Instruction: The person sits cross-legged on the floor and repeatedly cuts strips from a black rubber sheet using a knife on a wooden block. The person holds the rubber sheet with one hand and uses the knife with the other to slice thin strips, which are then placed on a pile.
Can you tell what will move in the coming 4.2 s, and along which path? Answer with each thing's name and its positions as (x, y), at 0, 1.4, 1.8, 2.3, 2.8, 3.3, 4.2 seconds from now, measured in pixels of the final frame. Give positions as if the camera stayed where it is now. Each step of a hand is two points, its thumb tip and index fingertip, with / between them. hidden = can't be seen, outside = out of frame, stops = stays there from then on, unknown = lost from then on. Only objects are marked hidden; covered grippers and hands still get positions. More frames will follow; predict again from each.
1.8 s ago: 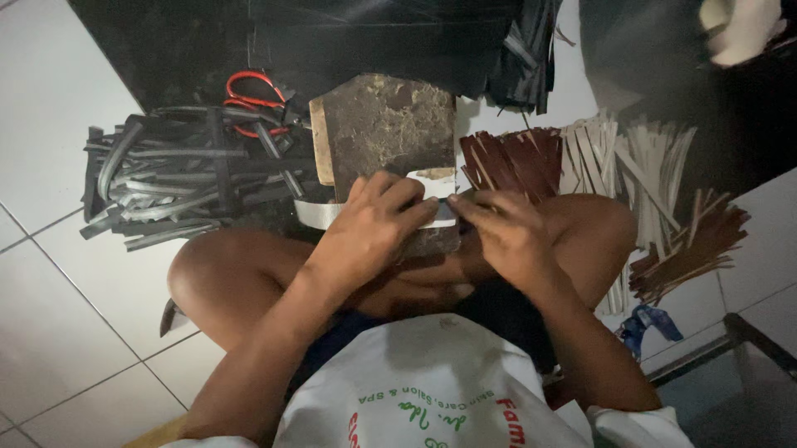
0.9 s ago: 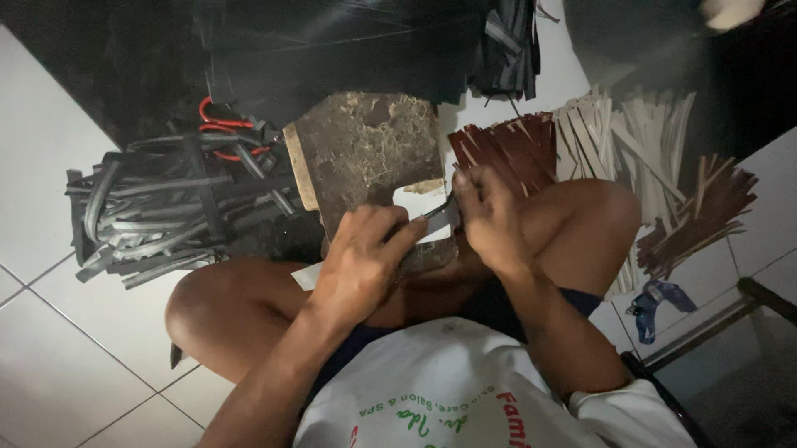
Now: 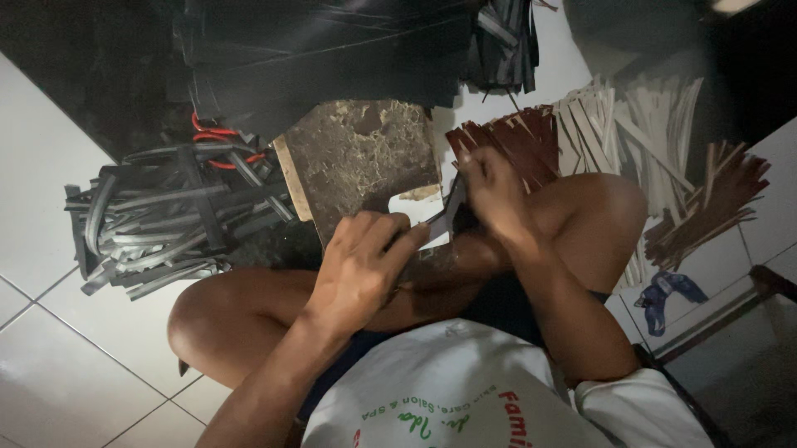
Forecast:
black strip with pale backing: (438, 225) (462, 193) (550, 144) (414, 228) (398, 232) (383, 241) (398, 242)
left hand: (404, 266)/(422, 231) (425, 244)/(442, 214) (458, 228)/(455, 202) (383, 224)/(387, 191) (406, 237)/(407, 205) (413, 245)/(417, 220) (395, 262)/(413, 236)
right hand: (467, 157)/(463, 165) (491, 113)/(496, 124) (692, 150)/(716, 116) (445, 240)/(447, 224) (434, 223)/(429, 197) (448, 224)/(434, 209) (446, 200)/(443, 203)

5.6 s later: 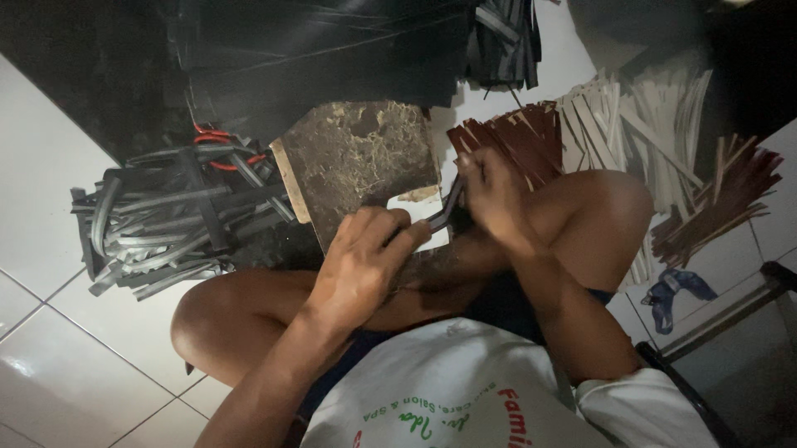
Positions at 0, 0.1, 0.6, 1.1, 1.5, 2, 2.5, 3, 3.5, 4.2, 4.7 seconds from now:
black strip with pale backing: (437, 223) (439, 222) (445, 217) (451, 209) (455, 198) (459, 188) (540, 147) hidden hidden hidden hidden
black strip with pale backing: hidden hidden hidden hidden hidden hidden hidden hidden (377, 57) (366, 213) (366, 218)
left hand: (407, 249)/(424, 227) (407, 247)/(424, 227) (411, 248)/(428, 229) (412, 249)/(429, 230) (409, 250)/(432, 225) (433, 241)/(440, 222) (442, 224)/(442, 202) outside (323, 81)/(334, 35) (419, 216)/(420, 188) (422, 220)/(429, 191)
right hand: (464, 157)/(462, 165) (464, 156)/(464, 164) (467, 149)/(471, 154) (468, 139)/(473, 146) (473, 134)/(480, 142) (486, 122)/(493, 129) (671, 59)/(686, 60) outside (429, 50)/outside (454, 201)/(444, 175) (458, 201)/(444, 185)

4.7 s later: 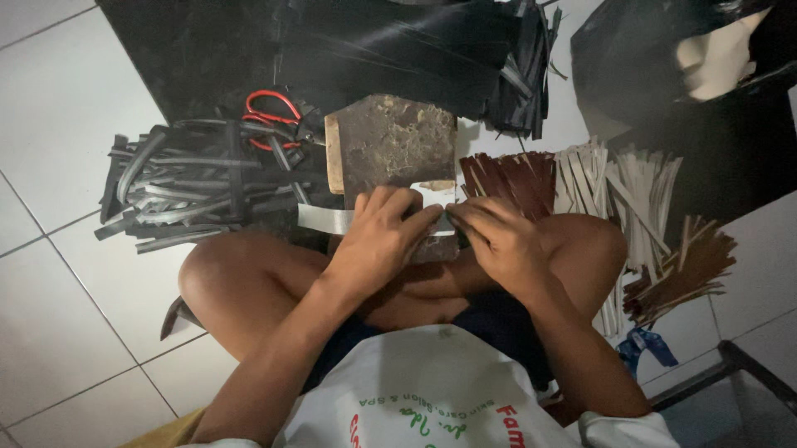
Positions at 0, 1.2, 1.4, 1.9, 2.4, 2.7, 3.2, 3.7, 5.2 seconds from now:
black strip with pale backing: (380, 221) (392, 243) (406, 243) (451, 235) (465, 230) (473, 226) (477, 223) (536, 187) (401, 232)
left hand: (429, 232)/(440, 207) (417, 245)/(438, 225) (419, 248)/(443, 225) (425, 254)/(448, 229) (433, 254)/(456, 231) (433, 256)/(459, 232) (441, 263)/(462, 232) (447, 247)/(466, 222) (421, 247)/(442, 218)
right hand: (462, 223)/(453, 206) (467, 204)/(463, 206) (472, 203)/(465, 205) (487, 193)/(480, 202) (497, 185)/(494, 193) (500, 183)/(499, 191) (508, 171)/(509, 180) (619, 155)/(621, 152) (471, 224)/(456, 214)

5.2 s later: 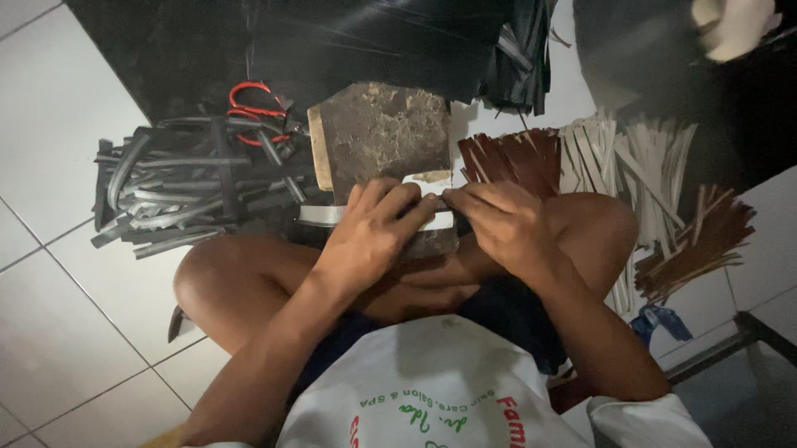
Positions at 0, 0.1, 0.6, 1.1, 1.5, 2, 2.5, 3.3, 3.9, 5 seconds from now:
black strip with pale backing: (392, 217) (393, 218) (387, 230) (406, 232) (438, 217) (453, 214) (461, 210) (468, 200) (475, 189) hidden
left hand: (413, 231)/(433, 200) (413, 231)/(433, 200) (433, 226)/(454, 199) (415, 236)/(439, 212) (422, 232)/(445, 210) (427, 230)/(449, 208) (426, 233)/(452, 208) (442, 262)/(454, 216) (440, 243)/(460, 208) outside
right hand: (466, 204)/(449, 194) (468, 207)/(449, 197) (464, 190)/(460, 189) (468, 187)/(463, 195) (480, 175)/(474, 182) (486, 166)/(480, 173) (485, 158)/(485, 170) (487, 147)/(490, 159) (500, 132)/(505, 140) outside

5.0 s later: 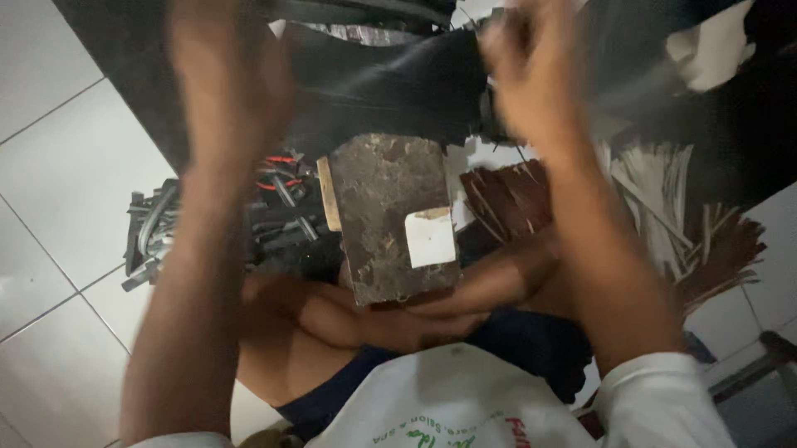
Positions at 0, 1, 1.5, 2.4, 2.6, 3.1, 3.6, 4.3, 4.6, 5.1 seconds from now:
black strip with pale backing: hidden (378, 242) (386, 252) (402, 273) (410, 272) (456, 259) (469, 258) (479, 247) (486, 237) (537, 196)
left hand: (303, 61)/(303, 21) (432, 265)/(433, 236) (433, 259)/(441, 232) (443, 268)/(458, 241) (440, 273)/(454, 247) (437, 278)/(456, 249) (447, 292)/(462, 251) (447, 276)/(466, 250) (451, 277)/(468, 249) (465, 264)/(478, 238)
right hand: (468, 67)/(478, 46) (462, 263)/(453, 248) (466, 243)/(459, 226) (479, 224)/(476, 226) (478, 221)/(473, 228) (489, 214)/(484, 223) (495, 202)/(494, 210) (496, 189)/(499, 200) (501, 180)/(506, 190) (613, 143)/(613, 147)

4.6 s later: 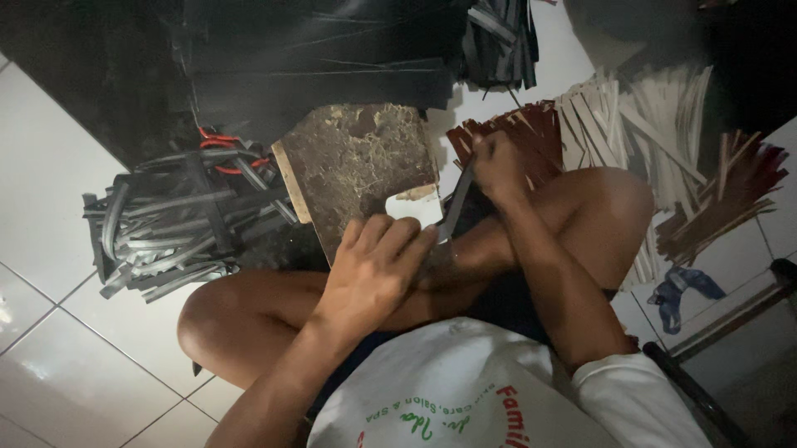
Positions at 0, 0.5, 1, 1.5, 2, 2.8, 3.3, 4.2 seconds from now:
black strip with pale backing: (457, 203) (508, 156) (431, 299) (392, 244) (386, 245) (403, 239) (419, 228) (438, 221)
left hand: (414, 260)/(430, 229) (429, 243)/(441, 215) (416, 226)/(429, 174) (409, 242)/(411, 207) (401, 257)/(419, 222) (405, 249)/(421, 226) stops
right hand: (475, 132)/(482, 141) (595, 83)/(596, 86) (439, 352)/(437, 318) (435, 218)/(431, 199) (446, 222)/(433, 215) (448, 193)/(448, 200) (457, 184)/(455, 192) (465, 163)/(464, 171)

